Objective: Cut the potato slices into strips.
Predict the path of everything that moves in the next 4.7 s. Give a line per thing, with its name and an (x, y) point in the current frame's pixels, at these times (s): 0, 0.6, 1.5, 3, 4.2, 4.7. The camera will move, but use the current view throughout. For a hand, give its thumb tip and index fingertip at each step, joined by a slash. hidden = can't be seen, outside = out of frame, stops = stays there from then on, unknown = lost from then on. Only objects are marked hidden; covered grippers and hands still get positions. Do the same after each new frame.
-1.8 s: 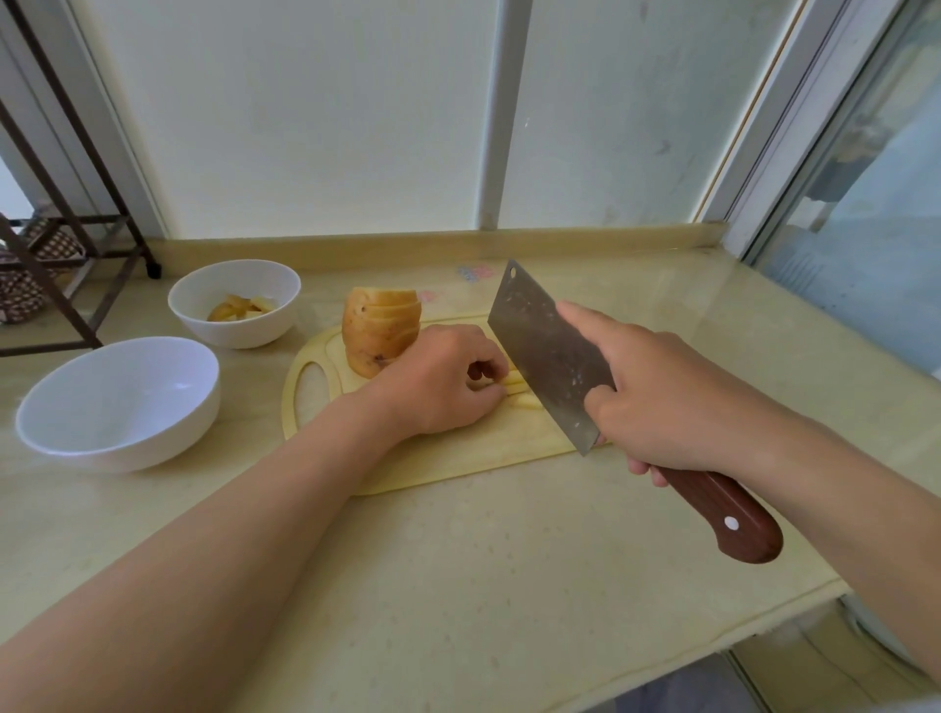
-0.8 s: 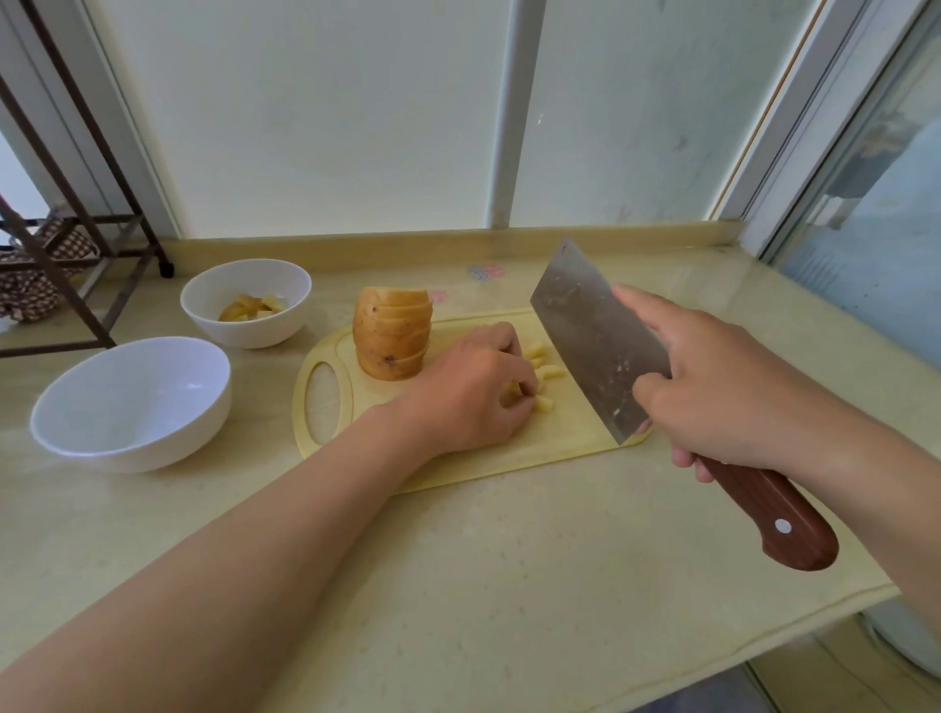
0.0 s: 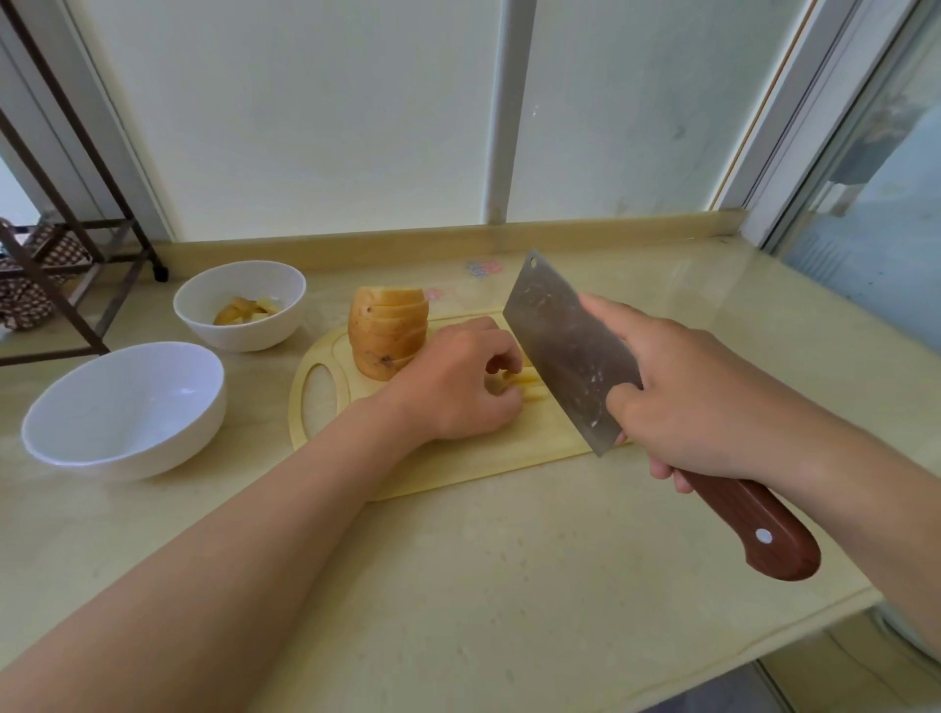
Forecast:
cleaver with brown wooden handle: (588, 372) (562, 378) (545, 347) (626, 342) (617, 321) (627, 370)
bunch of cut potato pieces: (523, 382) (519, 385) (523, 381) (533, 363) stops
left hand: (520, 391)/(518, 374) (509, 380)/(517, 377) (504, 380)/(509, 380) (538, 367)/(529, 327) (492, 300)/(507, 306) (531, 390)/(516, 355)
right hand: (620, 382)/(572, 274) (596, 400)/(543, 298) (580, 358)/(542, 266) (653, 359)/(634, 311) (640, 345)/(618, 298) (652, 389)/(626, 310)

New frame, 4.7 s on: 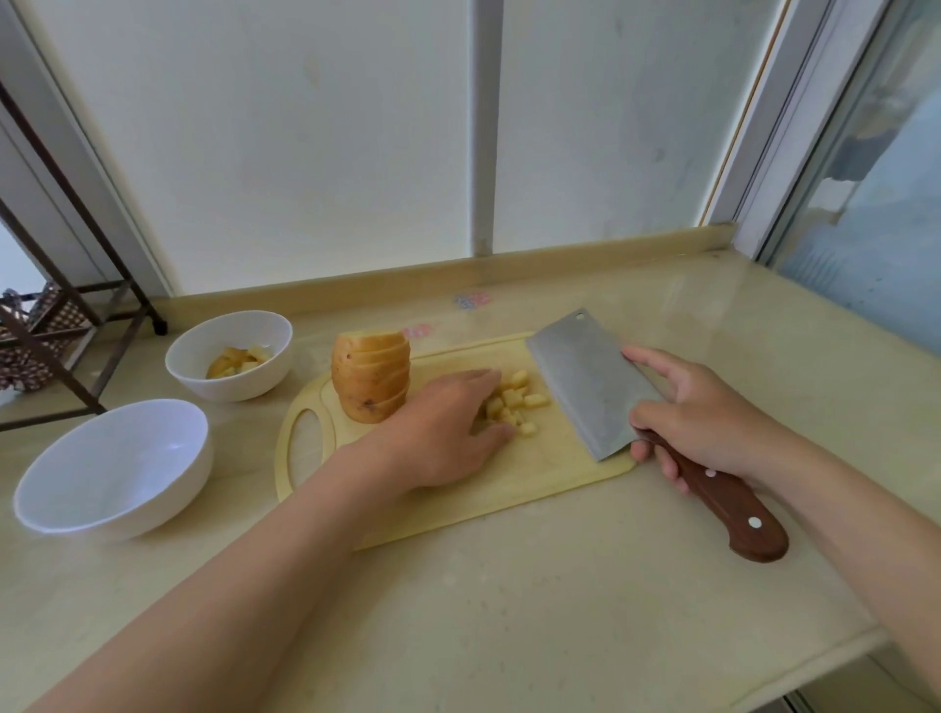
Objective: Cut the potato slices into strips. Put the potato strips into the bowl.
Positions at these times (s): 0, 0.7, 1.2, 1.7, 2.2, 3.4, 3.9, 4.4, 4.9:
cleaver with brown wooden handle: (612, 400) (556, 417) (543, 421) (556, 410) (559, 395) (273, 339) (282, 345) (322, 340) (487, 290)
bunch of cut potato pieces: (515, 401) (507, 402) (507, 405) (515, 380) (527, 367) (242, 317) (242, 341) (242, 361) hidden
left hand: (514, 426)/(500, 389) (495, 420)/(488, 388) (494, 414)/(494, 405) (480, 371)/(488, 353) (441, 320)/(470, 298) (251, 324)/(240, 260) (275, 307)/(262, 268) (229, 303)/(230, 274) (292, 287)/(312, 276)
right hand: (637, 418)/(606, 340) (570, 411)/(574, 358) (555, 413)/(557, 363) (580, 400)/(562, 367) (591, 392)/(577, 361) (302, 338)/(277, 335) (304, 334)/(283, 321) (347, 319)/(327, 292) (516, 279)/(491, 251)

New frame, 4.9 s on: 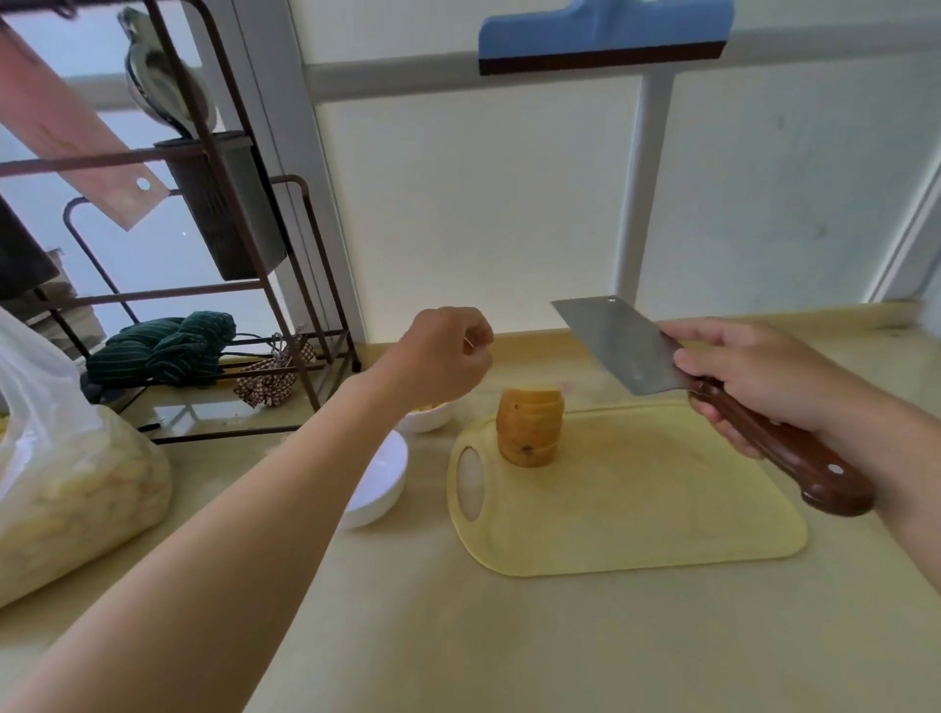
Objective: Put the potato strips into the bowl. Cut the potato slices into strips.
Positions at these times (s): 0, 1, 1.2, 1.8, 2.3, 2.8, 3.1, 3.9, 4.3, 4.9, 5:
cleaver with brown wooden handle: (647, 362) (712, 427) (738, 433) (754, 461) (741, 459) (729, 449) (726, 452) (746, 469) (750, 477) (689, 442) (688, 438)
round potato slice: (534, 395) (613, 388) (668, 449) (671, 478) (687, 479) (687, 478) (685, 478) (687, 482) (688, 484) (684, 484) (680, 479)
left hand: (479, 347)/(492, 339) (614, 380)/(609, 385) (670, 445)/(651, 440) (663, 500)/(660, 471) (678, 502)/(684, 478) (687, 496)/(686, 488) (680, 492)/(682, 493) (677, 491)/(679, 491) (679, 492)/(681, 493) (678, 495)/(674, 497) (666, 491)/(666, 494)
right hand: (677, 354)/(652, 328) (751, 435)/(734, 400) (780, 441)/(753, 401) (786, 469)/(769, 430) (773, 475)/(742, 430) (775, 462)/(693, 371) (769, 465)/(693, 374) (786, 481)/(717, 380) (793, 489)/(721, 387) (727, 458)/(668, 370) (723, 451)/(665, 364)

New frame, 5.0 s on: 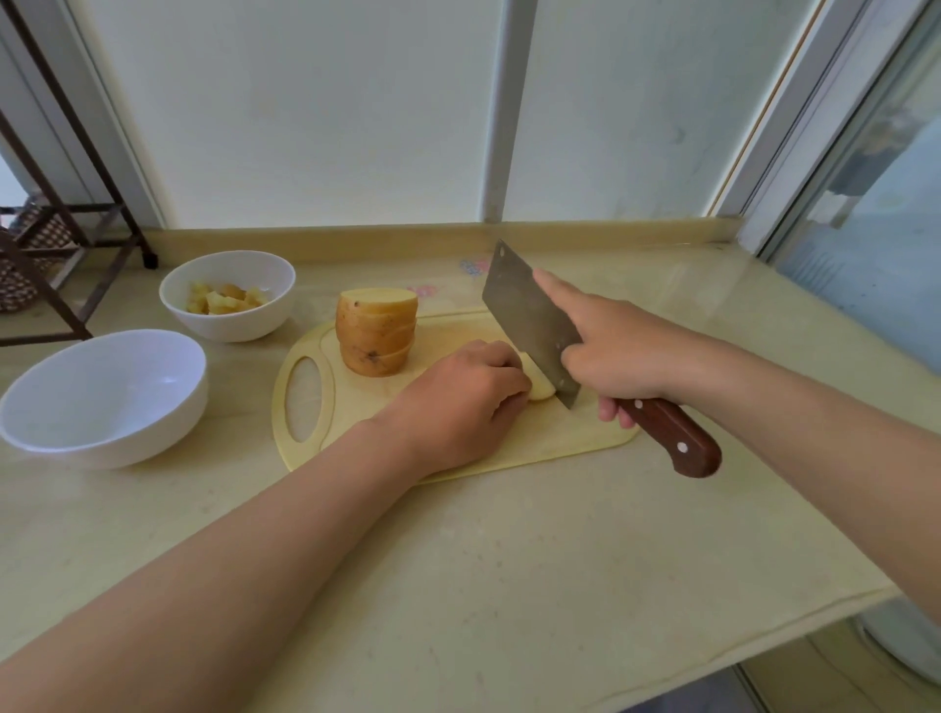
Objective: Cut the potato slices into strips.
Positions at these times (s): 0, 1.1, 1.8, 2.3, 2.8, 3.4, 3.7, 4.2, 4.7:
cleaver with brown wooden handle: (545, 337) (541, 344) (566, 366) (572, 379) (535, 362) (593, 335) (597, 344) (571, 339) (585, 329)
round potato slice: (535, 379) (527, 387) (525, 389) (521, 391) (519, 389) (515, 361) (517, 359) (529, 364) (529, 364)
left hand: (521, 392)/(521, 395) (516, 390)/(515, 398) (511, 386)/(506, 397) (509, 386)/(509, 393) (507, 384)/(504, 394) (504, 383)/(498, 389) (514, 390)/(504, 380) (473, 301)/(504, 314) (492, 311)/(510, 321)
right hand: (577, 348)/(529, 257) (578, 358)/(537, 264) (601, 375)/(553, 270) (602, 385)/(555, 283) (569, 373)/(525, 276) (622, 349)/(592, 261) (623, 360)/(600, 299) (601, 353)/(551, 300) (613, 346)/(577, 295)

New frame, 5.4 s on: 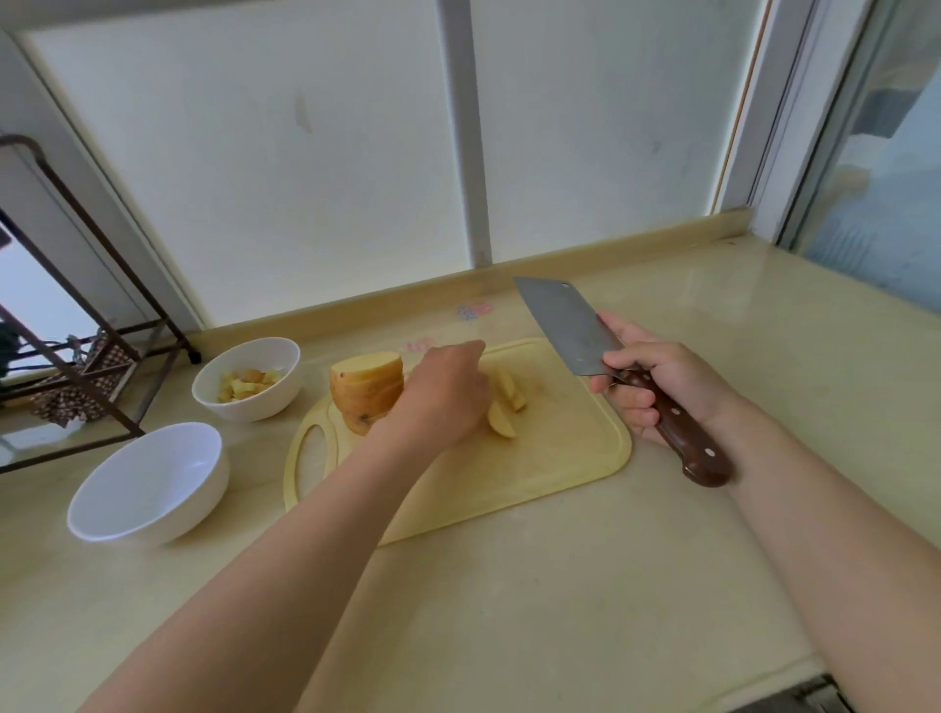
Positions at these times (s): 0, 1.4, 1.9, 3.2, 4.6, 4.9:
cleaver with brown wooden handle: (581, 341) (580, 339) (579, 342) (562, 399) (591, 404) (577, 402)
round potato slice: (501, 401) (516, 410) (515, 423) (516, 421) (501, 423) (501, 422)
left hand: (471, 371)/(482, 349) (524, 433)/(521, 389) (514, 437)/(501, 389) (521, 430)/(512, 371) (479, 400)/(476, 424) (495, 446)/(487, 395)
right hand: (601, 359)/(580, 316) (599, 360)/(574, 317) (600, 361)/(573, 316) (600, 408)/(540, 319) (627, 415)/(573, 320) (610, 412)/(555, 320)

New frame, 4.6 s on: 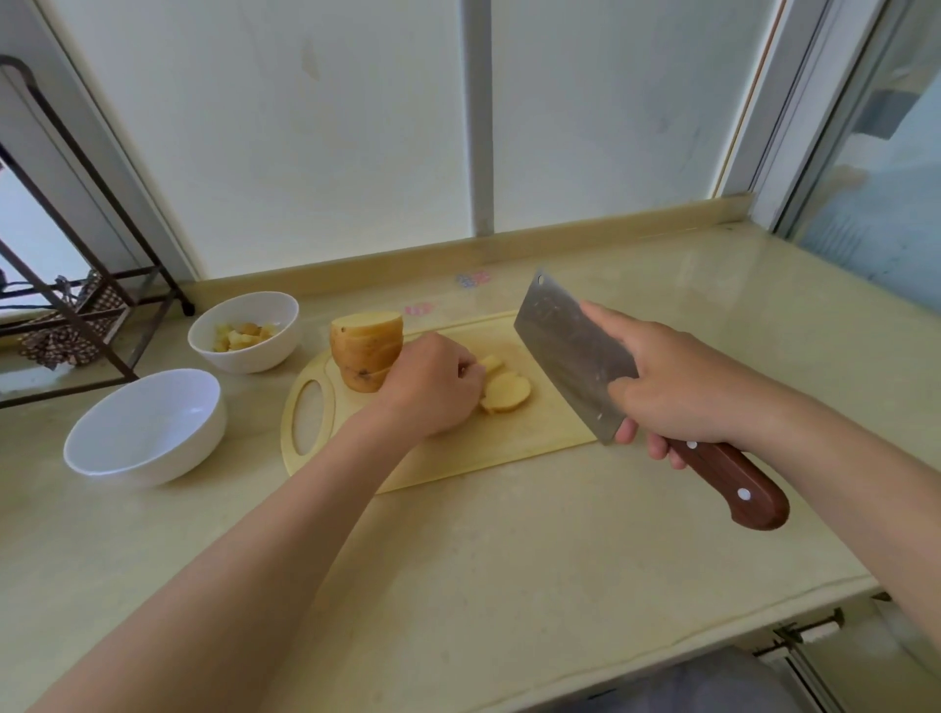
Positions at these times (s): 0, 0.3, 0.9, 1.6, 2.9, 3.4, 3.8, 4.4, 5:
cleaver with brown wooden handle: (588, 370) (575, 367) (559, 371) (565, 375) (558, 358) (552, 384) (512, 367) (525, 369) (495, 369)
left hand: (478, 363)/(474, 387) (492, 408)/(486, 359) (504, 404)/(502, 357) (501, 399)/(513, 362) (501, 388)/(505, 365) (498, 387)/(499, 370) (499, 387)/(496, 378) (486, 388)/(487, 375) (484, 389)/(484, 381)
right hand: (623, 382)/(576, 288) (607, 378)/(559, 287) (591, 383)/(538, 292) (595, 383)/(543, 293) (589, 370)/(542, 266) (583, 393)/(526, 294) (539, 388)/(496, 295) (554, 380)/(504, 281) (522, 388)/(480, 296)

